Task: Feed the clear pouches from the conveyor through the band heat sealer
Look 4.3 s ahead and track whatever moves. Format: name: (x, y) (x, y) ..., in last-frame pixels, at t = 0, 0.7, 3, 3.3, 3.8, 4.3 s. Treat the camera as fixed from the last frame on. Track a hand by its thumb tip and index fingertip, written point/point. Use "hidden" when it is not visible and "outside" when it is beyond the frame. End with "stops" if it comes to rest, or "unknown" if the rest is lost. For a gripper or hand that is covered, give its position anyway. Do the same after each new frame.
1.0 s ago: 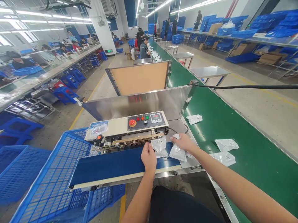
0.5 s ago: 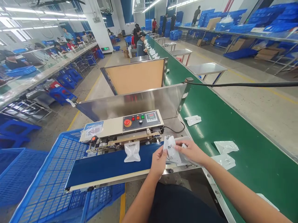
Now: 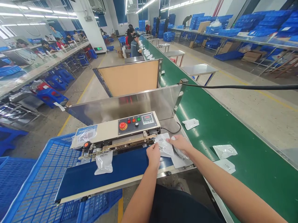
clear plastic pouch: (164, 146) (133, 156) hidden hidden hidden hidden
clear plastic pouch: (181, 153) (177, 158) hidden hidden hidden hidden
clear plastic pouch: (225, 151) (225, 151) (269, 193) (258, 177) (192, 157) (160, 146)
clear plastic pouch: (225, 165) (225, 165) (262, 207) (259, 194) (226, 188) (177, 157)
left hand: (160, 140)/(161, 144) (174, 152)/(177, 151) (166, 144)/(163, 141) (161, 155)/(158, 153) (179, 153)/(181, 157) (153, 142)/(154, 146)
right hand: (165, 138)/(171, 143) (168, 148)/(164, 143) (270, 201)/(269, 203) (252, 176)/(252, 181) (190, 156)/(192, 163) (162, 142)/(169, 145)

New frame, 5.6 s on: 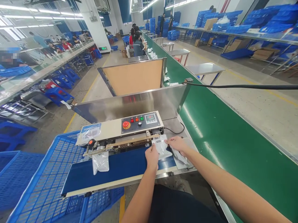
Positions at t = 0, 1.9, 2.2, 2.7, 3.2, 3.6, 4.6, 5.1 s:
clear plastic pouch: (161, 147) (76, 170) hidden hidden hidden hidden hidden hidden
clear plastic pouch: (181, 157) (128, 156) (128, 156) (128, 156) (128, 156) hidden hidden hidden
clear plastic pouch: hidden (244, 193) (188, 154) (177, 153) (168, 148) (130, 141) stops
blue plastic basket: (51, 180) (51, 180) (51, 180) (51, 180) (51, 180) (51, 180) (51, 180) (24, 220)
left hand: (155, 141)/(158, 150) (175, 154)/(176, 152) (204, 160)/(202, 154) (176, 149)/(179, 156) (160, 141)/(161, 144) (135, 153)/(137, 152) unknown
right hand: (164, 140)/(169, 146) (253, 189)/(252, 195) (211, 155)/(206, 156) (179, 151)/(177, 151) (169, 138)/(172, 146) (169, 148)/(170, 153) outside (98, 199)/(105, 198)

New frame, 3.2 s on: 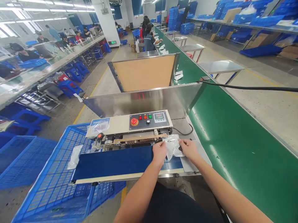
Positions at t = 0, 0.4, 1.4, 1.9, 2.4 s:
clear plastic pouch: (172, 147) (134, 137) (134, 137) (134, 137) hidden
blue plastic basket: (61, 173) (61, 173) (61, 173) (37, 199) (21, 186)
left hand: (167, 140)/(167, 144) (141, 149)/(142, 149) unknown
right hand: (177, 138)/(179, 146) (176, 148)/(176, 153) (111, 213)/(121, 214) (102, 188)/(109, 188) (106, 190)/(111, 195)

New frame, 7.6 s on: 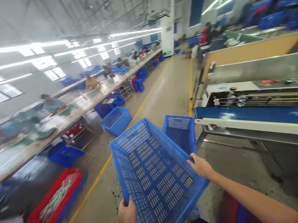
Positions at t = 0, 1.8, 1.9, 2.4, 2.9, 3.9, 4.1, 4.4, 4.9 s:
blue plastic basket: (156, 177) (213, 100) (216, 98) outside stops
left hand: (128, 198)/(129, 197) (201, 143)/(195, 138) (203, 142)/(196, 137) (255, 127)/(244, 132) outside outside outside (294, 94)/(293, 101) outside
right hand: (187, 160)/(187, 159) (294, 203)/(293, 204) outside outside outside outside outside outside unknown

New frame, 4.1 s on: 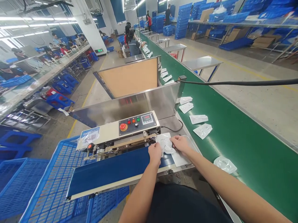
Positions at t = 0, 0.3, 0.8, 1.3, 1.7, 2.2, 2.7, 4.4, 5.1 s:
clear plastic pouch: (165, 143) (154, 147) (95, 162) (95, 162) (95, 162) (95, 162) hidden hidden hidden
clear plastic pouch: (225, 165) (225, 165) (208, 157) (191, 149) (173, 146) (150, 149) (129, 155) hidden hidden
clear plastic pouch: (203, 131) (203, 131) (203, 131) (203, 131) (203, 131) (203, 131) (221, 147) (131, 154) (131, 154)
clear plastic pouch: (198, 119) (198, 119) (198, 119) (198, 119) (198, 119) (198, 119) (198, 119) hidden (176, 149)
left hand: (159, 141)/(160, 148) (147, 145)/(150, 149) (151, 155)/(150, 153) (184, 151)/(187, 153) (166, 140)/(167, 148) (141, 149)/(142, 148) (155, 155)/(154, 152) (144, 155)/(144, 154) (168, 141)/(170, 148)
right hand: (170, 139)/(172, 142) (161, 141)/(163, 145) unknown

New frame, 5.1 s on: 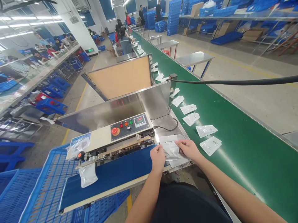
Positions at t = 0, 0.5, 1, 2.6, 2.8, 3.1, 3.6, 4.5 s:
clear plastic pouch: (170, 151) (148, 151) (126, 160) hidden hidden hidden hidden hidden
clear plastic pouch: (210, 146) (210, 146) (218, 149) (139, 160) (139, 160) (139, 160) (139, 160) hidden
clear plastic pouch: (206, 130) (206, 130) (206, 130) hidden hidden (184, 146) (167, 149) (125, 159)
clear plastic pouch: (191, 119) (191, 119) (191, 119) (191, 119) (191, 119) (191, 119) (191, 119) (229, 159)
left hand: (163, 143)/(165, 149) (138, 150)/(139, 149) (143, 159)/(145, 157) (125, 164)/(125, 160) (143, 158)/(144, 155) (172, 152)/(170, 145) (159, 144)/(162, 149) (139, 162)/(140, 159)
right hand: (174, 140)/(178, 148) (165, 137)/(166, 144) (221, 146)/(224, 153) unknown

